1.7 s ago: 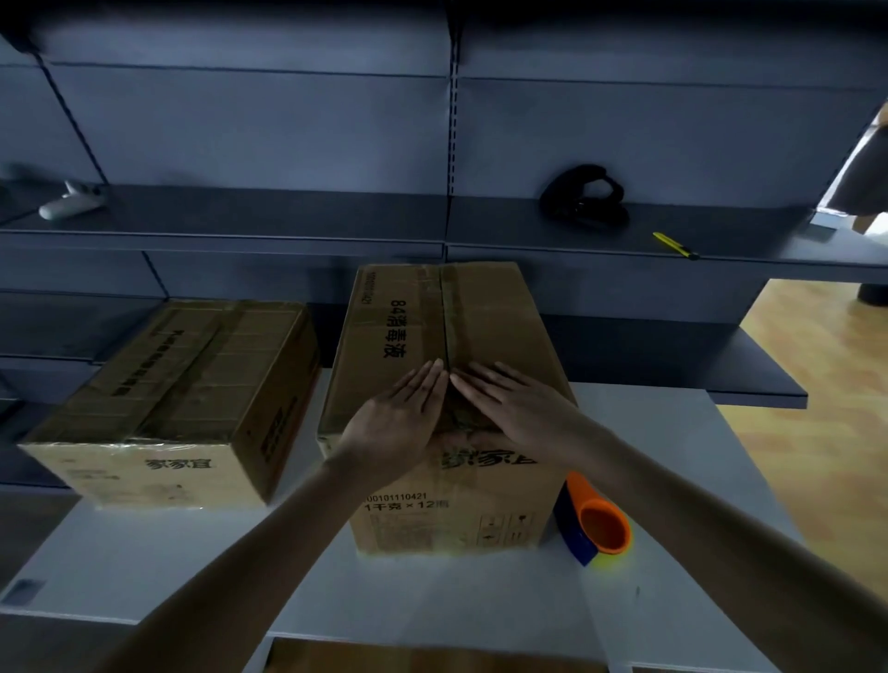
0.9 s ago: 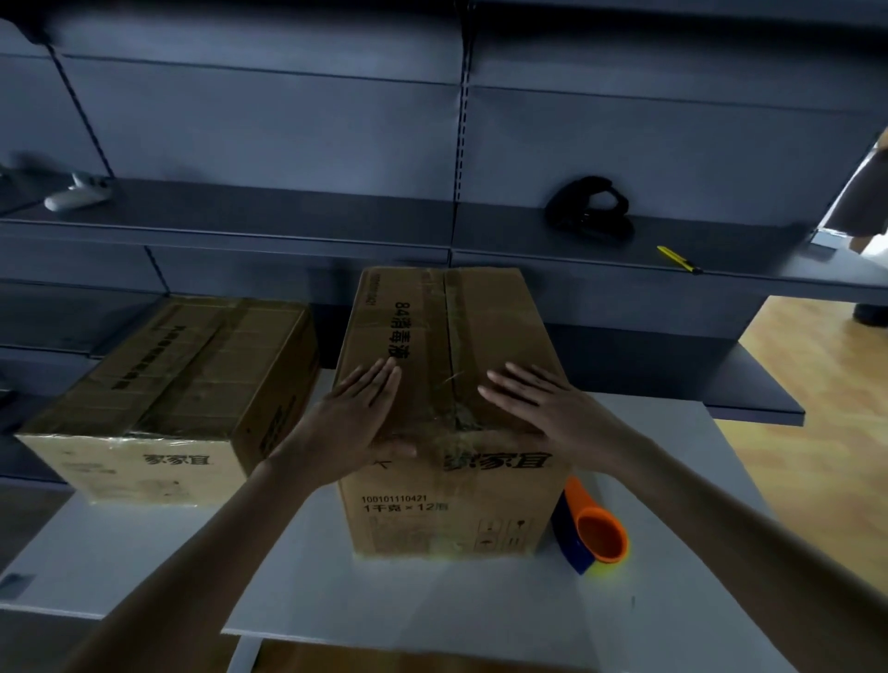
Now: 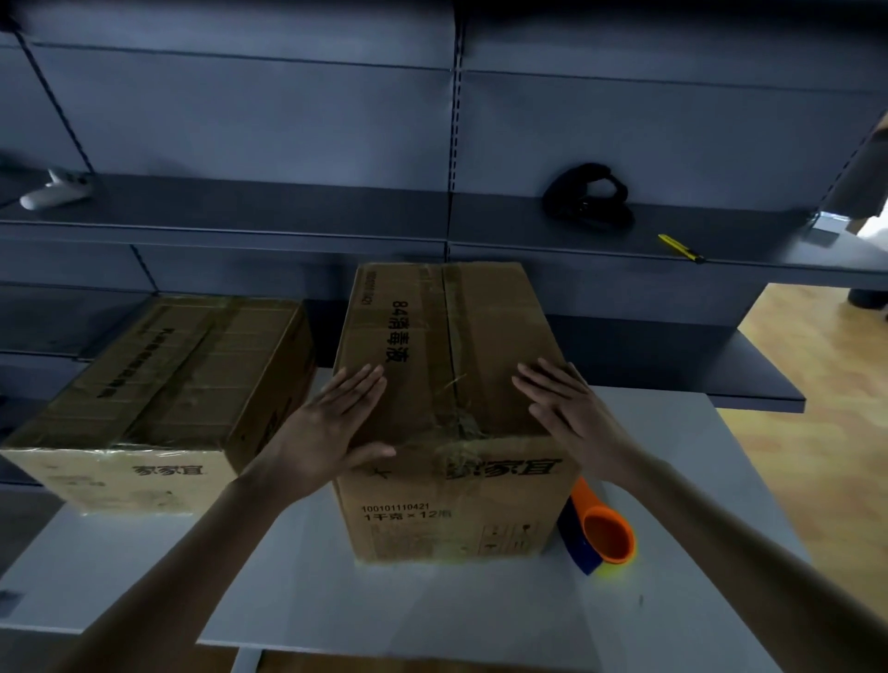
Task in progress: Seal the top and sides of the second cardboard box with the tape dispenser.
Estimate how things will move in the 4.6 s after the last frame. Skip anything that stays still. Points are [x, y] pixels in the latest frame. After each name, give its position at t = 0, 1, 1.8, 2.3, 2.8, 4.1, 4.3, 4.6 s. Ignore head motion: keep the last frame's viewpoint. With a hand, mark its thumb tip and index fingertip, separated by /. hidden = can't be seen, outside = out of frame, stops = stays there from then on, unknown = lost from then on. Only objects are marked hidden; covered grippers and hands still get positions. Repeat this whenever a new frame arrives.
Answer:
tall cardboard box printed with 84: [450, 409] [444, 445] [421, 419] [430, 419] [426, 425] [454, 411] stops
orange and blue tape dispenser: [595, 529] [595, 529] [595, 529] [595, 529] [595, 529] [613, 536] stops
left hand: [404, 437]/[383, 378] [399, 480]/[412, 448] [373, 458]/[393, 380] [528, 451]/[486, 387] [550, 510]/[524, 412] [481, 433]/[460, 385] [484, 428]/[459, 395] [487, 435]/[467, 374]
right hand: [533, 401]/[513, 370] [533, 365]/[520, 344] [545, 355]/[550, 329] [570, 357]/[579, 342] [562, 374]/[553, 358] [580, 523]/[575, 521] [582, 501]/[598, 547] [588, 515]/[596, 517]

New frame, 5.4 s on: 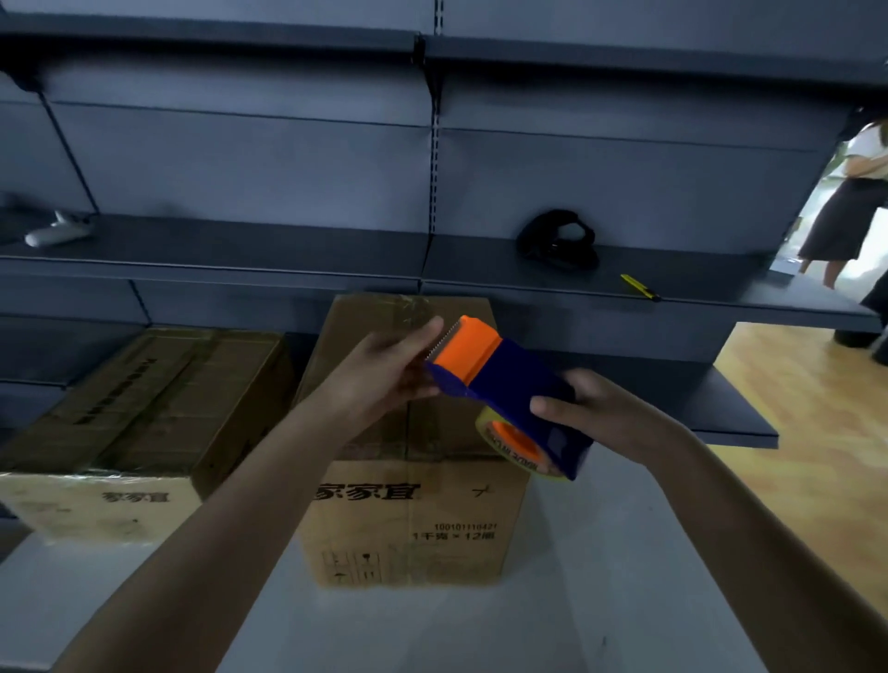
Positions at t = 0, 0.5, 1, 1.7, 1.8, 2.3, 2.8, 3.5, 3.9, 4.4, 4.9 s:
tall cardboard box printed with 84: [413, 437] [413, 437] [413, 437] [413, 437] [413, 437] [413, 437] [413, 437] [413, 437] [394, 440] [405, 437] [408, 441]
orange and blue tape dispenser: [513, 395] [430, 435] [389, 460] [416, 439] [415, 436] [410, 425] [403, 426] [401, 422] [402, 423] [530, 422] [544, 430]
left hand: [440, 328]/[457, 342] [373, 418]/[369, 421] [319, 422]/[338, 425] [255, 428]/[263, 441] [252, 429]/[261, 441] [260, 441]/[261, 456] [277, 477]/[272, 482] [338, 469]/[330, 431] [314, 468]/[309, 432] [327, 460]/[318, 429] [383, 460]/[347, 420]
right hand: [518, 400]/[514, 407] [443, 451]/[433, 434] [409, 466]/[415, 459] [424, 430]/[434, 423] [405, 401]/[425, 430] [395, 388]/[414, 418] [388, 390]/[413, 413] [383, 394]/[404, 421] [390, 398]/[414, 418] [508, 402]/[530, 416] [518, 405]/[530, 427]

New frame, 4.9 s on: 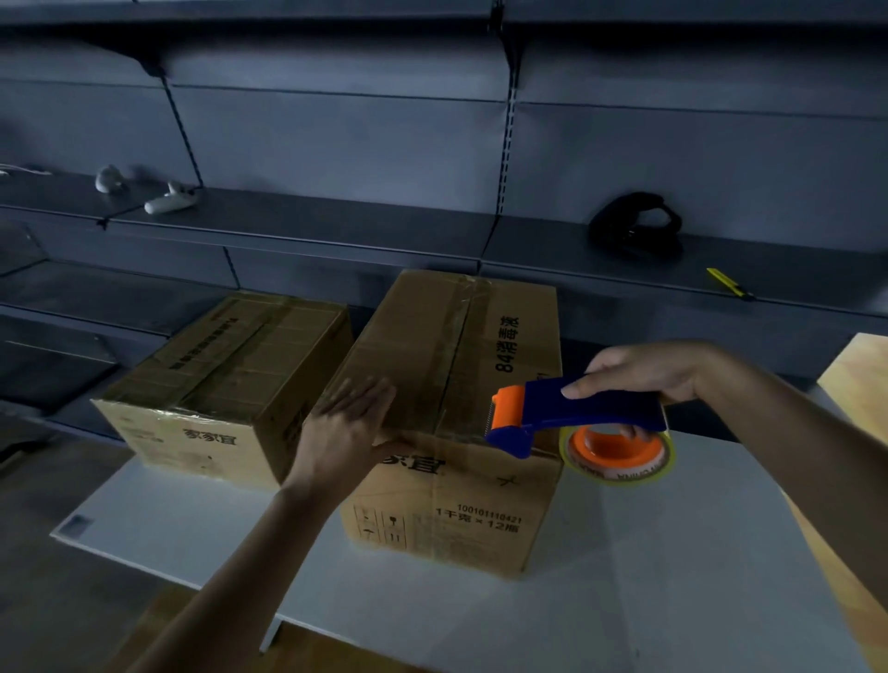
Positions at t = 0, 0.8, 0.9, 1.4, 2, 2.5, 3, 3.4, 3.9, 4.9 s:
tall cardboard box printed with 84: [447, 419] [427, 409] [424, 408] [431, 410] [433, 408] [427, 397] stops
orange and blue tape dispenser: [583, 423] [532, 421] [552, 431] [601, 441] [620, 448] [623, 436] [636, 454] [645, 455] [661, 460] [697, 458]
left hand: [417, 433]/[390, 391] [389, 411]/[387, 388] [390, 410]/[388, 385] [404, 421]/[389, 387] [494, 454]/[472, 409] [480, 427]/[456, 395] [489, 429]/[463, 396] [502, 457]/[477, 381] [538, 458]/[534, 409] [536, 458]/[532, 411]
right hand: [561, 395]/[573, 420] [512, 390]/[524, 422] [533, 402]/[547, 432] [589, 418]/[599, 442] [607, 417]/[619, 442] [613, 408]/[630, 436] [611, 426]/[634, 451] [631, 430]/[645, 454] [660, 436]/[664, 458] [714, 446]/[697, 462]

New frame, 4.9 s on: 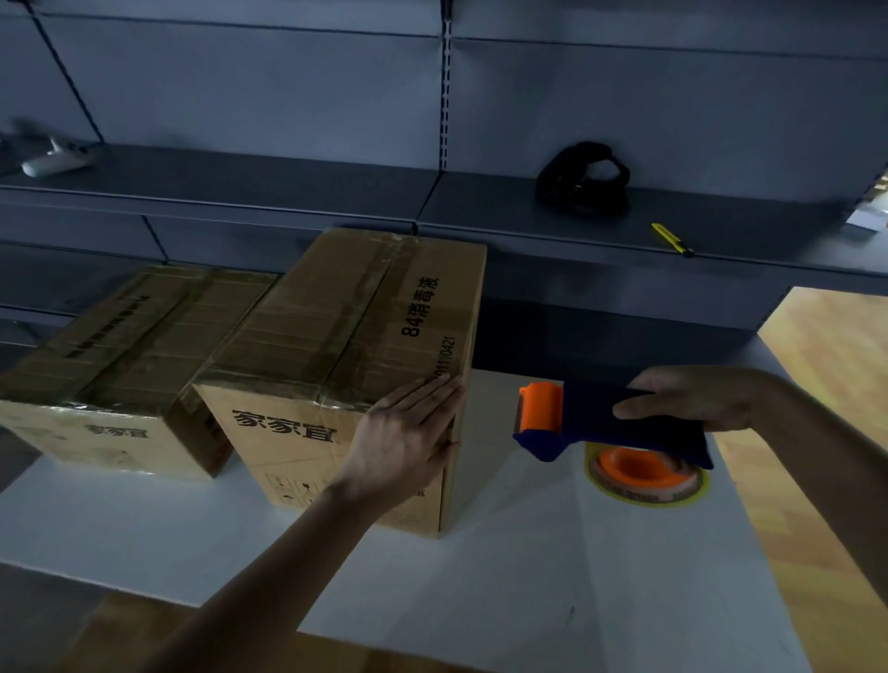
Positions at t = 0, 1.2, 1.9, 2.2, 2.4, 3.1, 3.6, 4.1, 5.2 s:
orange and blue tape dispenser: [615, 433] [557, 512] [515, 517] stops
left hand: [458, 439]/[456, 388] [451, 439]/[459, 389] [444, 444]/[457, 390] [430, 420]/[448, 362] [424, 412]/[452, 368] [272, 368]/[291, 328] [192, 369]/[184, 409] [178, 390]/[188, 422] [193, 398]/[212, 365]
right hand: [624, 425]/[617, 435] [535, 484]/[562, 510] [491, 511]/[486, 487] [509, 454]/[498, 478] [472, 410]/[481, 367] [501, 422]/[488, 411] [438, 394]/[444, 447] [453, 426]/[442, 455] [436, 445]/[452, 440]

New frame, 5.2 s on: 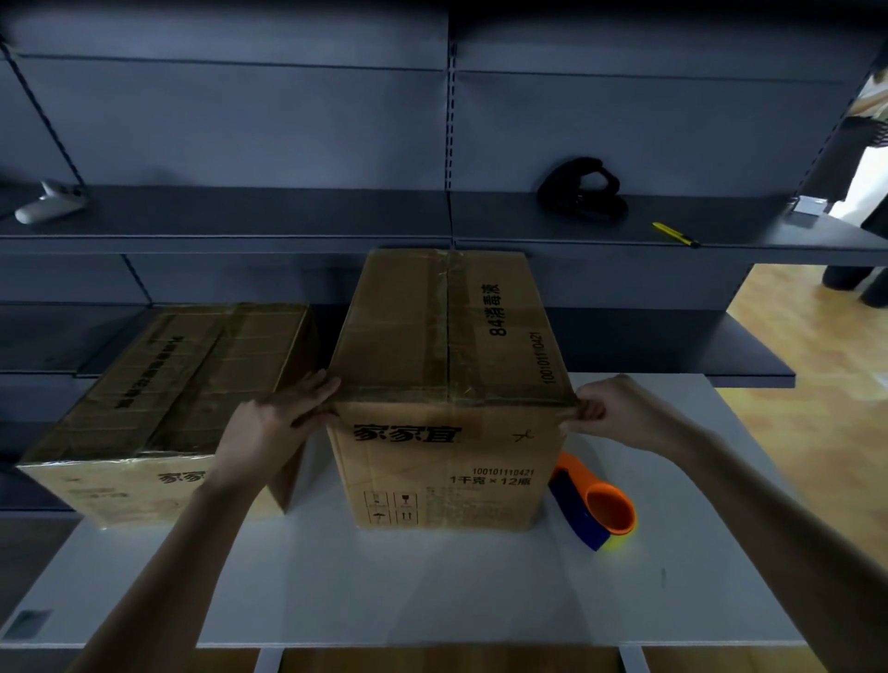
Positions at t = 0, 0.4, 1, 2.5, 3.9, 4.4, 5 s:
left hand: [331, 417]/[332, 386] [328, 403]/[340, 383] [318, 425]/[332, 388] [452, 413]/[444, 366] [369, 415]/[369, 340] [343, 404]/[328, 347] [331, 402]/[325, 373]
right hand: [560, 430]/[569, 424] [564, 424]/[576, 413] [574, 427]/[564, 420] [483, 433]/[462, 360] [507, 413]/[488, 360] [521, 408]/[527, 350] [550, 407]/[570, 351]

